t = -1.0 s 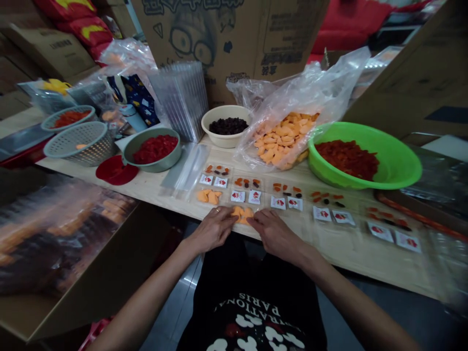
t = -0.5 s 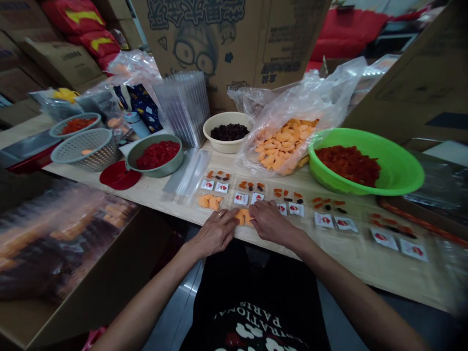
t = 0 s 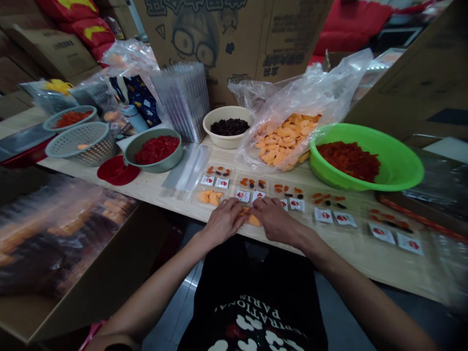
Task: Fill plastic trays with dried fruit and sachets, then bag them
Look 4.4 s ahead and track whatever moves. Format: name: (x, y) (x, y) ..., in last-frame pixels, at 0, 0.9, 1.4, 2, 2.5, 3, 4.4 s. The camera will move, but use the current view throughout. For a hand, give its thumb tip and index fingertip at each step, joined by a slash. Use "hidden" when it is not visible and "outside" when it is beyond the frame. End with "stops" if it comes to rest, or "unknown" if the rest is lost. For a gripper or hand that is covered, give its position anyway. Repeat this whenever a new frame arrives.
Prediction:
handful of orange dried fruit slices: hidden hidden (263, 146) (278, 190) (279, 200) (254, 192) (288, 218)
left hand: (244, 220)/(244, 214) (270, 157)/(272, 156) (265, 147)/(264, 140) (283, 194)/(280, 186) (289, 207)/(279, 197) (265, 194)/(261, 185) (269, 157)/(266, 147)
right hand: (263, 222)/(251, 215) (277, 162)/(276, 157) (299, 145)/(297, 143) (306, 241)/(292, 235) (300, 226)/(289, 213) (309, 148)/(303, 139) (282, 150)/(282, 141)

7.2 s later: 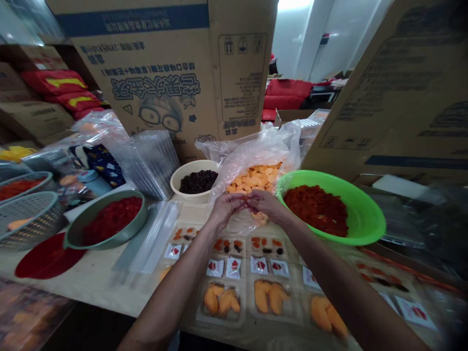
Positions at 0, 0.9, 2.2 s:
left hand: (246, 201)/(244, 196) (310, 204)/(316, 200) outside
right hand: (245, 202)/(247, 201) (328, 191)/(321, 184) outside/(451, 331)

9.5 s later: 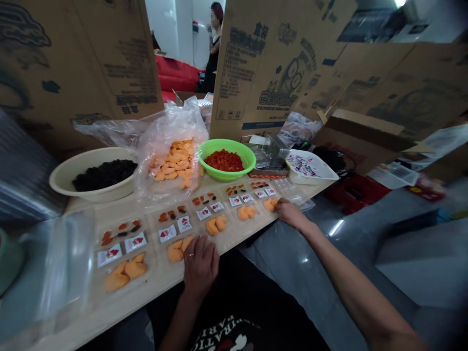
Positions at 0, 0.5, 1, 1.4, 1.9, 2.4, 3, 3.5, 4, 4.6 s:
left hand: (212, 250)/(214, 245) (217, 249)/(215, 235) (249, 215)/(234, 198) (205, 237)/(190, 222) (223, 233)/(213, 207) unknown

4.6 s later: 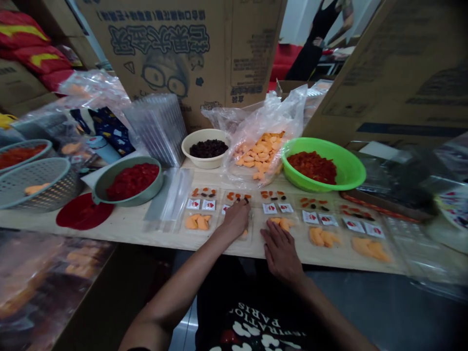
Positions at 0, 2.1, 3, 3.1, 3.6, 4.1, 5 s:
clear plastic tray lid: hidden (314, 146) (244, 193) (279, 206) (253, 218) (260, 217) (248, 220)
left hand: (243, 213)/(250, 212) (239, 206)/(236, 196) (232, 197)/(226, 196) (255, 219)/(260, 215) (252, 200)/(250, 209) (254, 204)/(248, 202) (250, 201)/(247, 205)
right hand: (267, 246)/(262, 231) (320, 169)/(319, 168) (256, 197)/(249, 178) (277, 182)/(248, 184) (253, 214)/(244, 189) (256, 205)/(243, 185) (241, 210)/(235, 184)

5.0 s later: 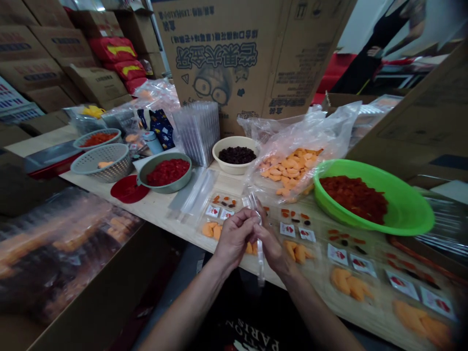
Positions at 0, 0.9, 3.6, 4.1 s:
clear plastic tray lid: (257, 234) (218, 220) hidden (232, 208)
left hand: (262, 216)/(259, 219) (227, 219)/(218, 206) unknown
right hand: (252, 222)/(252, 195) (248, 222)/(257, 207) unknown

